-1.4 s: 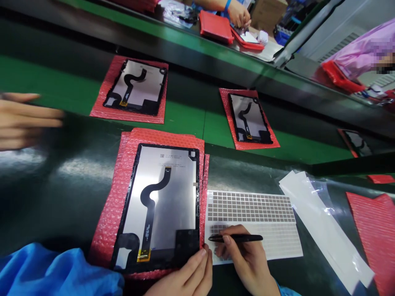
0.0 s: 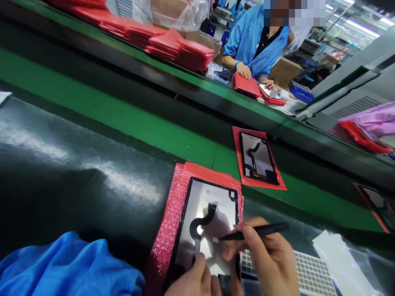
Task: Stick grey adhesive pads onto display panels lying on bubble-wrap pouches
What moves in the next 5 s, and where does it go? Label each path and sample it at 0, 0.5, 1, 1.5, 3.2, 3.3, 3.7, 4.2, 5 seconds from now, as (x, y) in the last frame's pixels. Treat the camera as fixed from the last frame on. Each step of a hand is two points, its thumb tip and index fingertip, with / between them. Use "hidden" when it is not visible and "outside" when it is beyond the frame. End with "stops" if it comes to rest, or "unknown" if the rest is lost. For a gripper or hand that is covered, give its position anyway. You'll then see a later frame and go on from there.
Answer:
black tweezers: (254, 232) (216, 197) (215, 196) (214, 196) hidden hidden hidden (308, 265) (286, 260)
display panel on red bubble-wrap pouch: (205, 238) (205, 238) (205, 238) (205, 238) (252, 187) (263, 177) (254, 166) stops
display panel on red bubble-wrap pouch: (259, 159) (259, 159) (259, 159) (259, 159) (259, 159) (259, 159) (259, 159) (197, 131) (184, 226)
small grey adhesive pad: (215, 240) (190, 205) (189, 206) (190, 205) hidden hidden hidden hidden hidden
left hand: (213, 278)/(215, 265) (207, 251)/(206, 241) (205, 251)/(202, 245) (205, 243)/(203, 239) (254, 158)/(248, 150) (266, 151)/(261, 144) (240, 138)/(236, 131) (197, 131)/(191, 131) (192, 243)/(182, 196)
right hand: (244, 224)/(236, 233) (203, 191)/(201, 200) (203, 191)/(200, 200) (202, 191)/(198, 201) unknown

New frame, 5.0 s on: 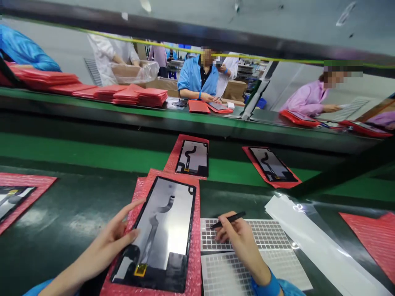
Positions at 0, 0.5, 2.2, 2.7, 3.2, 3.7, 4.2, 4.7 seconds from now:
black tweezers: (228, 220) (222, 222) (210, 201) (210, 201) (211, 201) (239, 216) (231, 257) (227, 265)
display panel on red bubble-wrap pouch: (159, 232) hidden (166, 222) stops
right hand: (220, 214)/(219, 220) (213, 217)/(213, 226) (205, 198)/(203, 205) (205, 198)/(202, 204) (208, 197)/(204, 204) (235, 214)/(228, 215) (220, 254)/(216, 255) (216, 263)/(213, 267)

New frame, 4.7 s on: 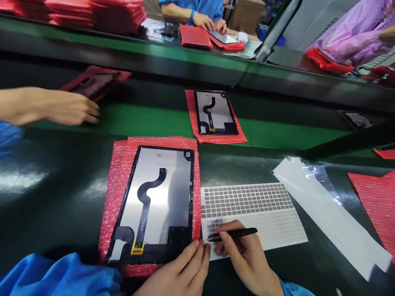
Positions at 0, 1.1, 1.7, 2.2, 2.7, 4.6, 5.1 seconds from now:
black tweezers: (233, 234) (228, 186) (157, 151) (159, 152) (160, 152) hidden hidden
small grey adhesive pad: hidden (192, 201) (132, 166) (134, 168) (136, 167) hidden hidden
left hand: (201, 277)/(207, 257) (186, 238)/(192, 233) (167, 206)/(171, 196) (166, 201)/(167, 196) (166, 200)/(169, 195) unknown
right hand: (221, 232)/(217, 235) (218, 182)/(212, 190) (140, 148)/(149, 160) (143, 150)/(150, 161) (144, 150)/(149, 162) unknown

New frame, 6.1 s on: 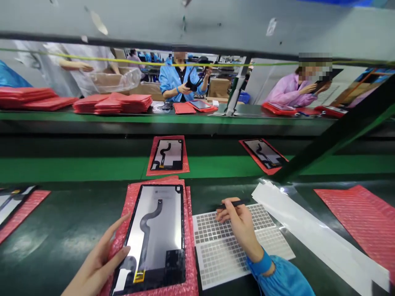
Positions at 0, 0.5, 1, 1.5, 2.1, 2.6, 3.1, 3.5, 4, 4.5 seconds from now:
black tweezers: (231, 204) (213, 220) (211, 219) (213, 213) (198, 196) (196, 195) (196, 195) (208, 194) (220, 243) (218, 251)
display panel on red bubble-wrap pouch: (154, 237) (158, 227) stops
small grey adhesive pad: hidden hidden hidden (196, 226) (181, 209) stops
left hand: (128, 237)/(128, 214) (194, 287)/(195, 258) (207, 288)/(199, 249) (201, 268)/(200, 249) (186, 243)/(183, 220) (182, 237)/(182, 220) (180, 237)/(181, 218) (184, 241)/(180, 212) outside/(205, 294) outside/(206, 295)
right hand: (225, 199)/(222, 203) (205, 218)/(205, 223) (202, 218)/(203, 224) (206, 209)/(207, 217) (193, 193)/(192, 200) (192, 193)/(190, 199) (192, 193)/(190, 199) (205, 192)/(201, 195) (212, 243)/(208, 244) (209, 251)/(207, 253)

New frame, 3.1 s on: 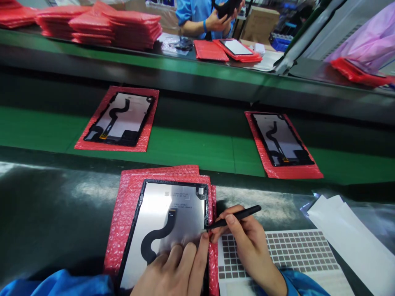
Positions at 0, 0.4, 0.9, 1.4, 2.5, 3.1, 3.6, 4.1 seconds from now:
black tweezers: (234, 217) (267, 236) outside outside (274, 282) (167, 198) stops
small grey adhesive pad: hidden hidden hidden hidden (220, 288) (137, 217) (140, 215) (141, 213)
left hand: (199, 273)/(202, 237) (206, 281)/(202, 232) outside outside unknown
right hand: (226, 212)/(221, 218) (261, 229)/(250, 229) outside/(242, 292) outside (263, 274)/(247, 278) (150, 195)/(157, 202) (152, 193)/(159, 201) (151, 192)/(156, 202)

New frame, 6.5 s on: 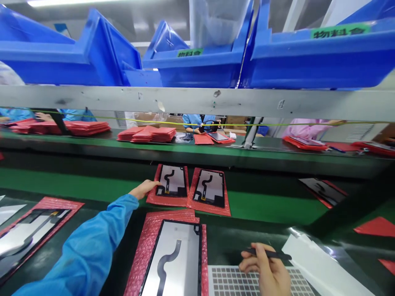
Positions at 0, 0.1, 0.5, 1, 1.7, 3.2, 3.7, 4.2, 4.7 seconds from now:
black tweezers: (267, 253) (270, 254) (267, 252) (236, 272) (227, 281) (211, 227) (213, 227) (234, 237) outside
display panel on red bubble-wrap pouch: (172, 182) (168, 182) (156, 232) (160, 249) (167, 274) stops
left hand: (163, 178)/(162, 180) (162, 177)/(161, 178) (146, 230)/(136, 200) unknown
right hand: (254, 242)/(252, 246) (254, 242)/(253, 246) (257, 241)/(254, 246) (226, 266)/(227, 277) (216, 274)/(219, 287) (206, 224)/(205, 232) (208, 222)/(207, 232) (227, 236)/(222, 238) outside

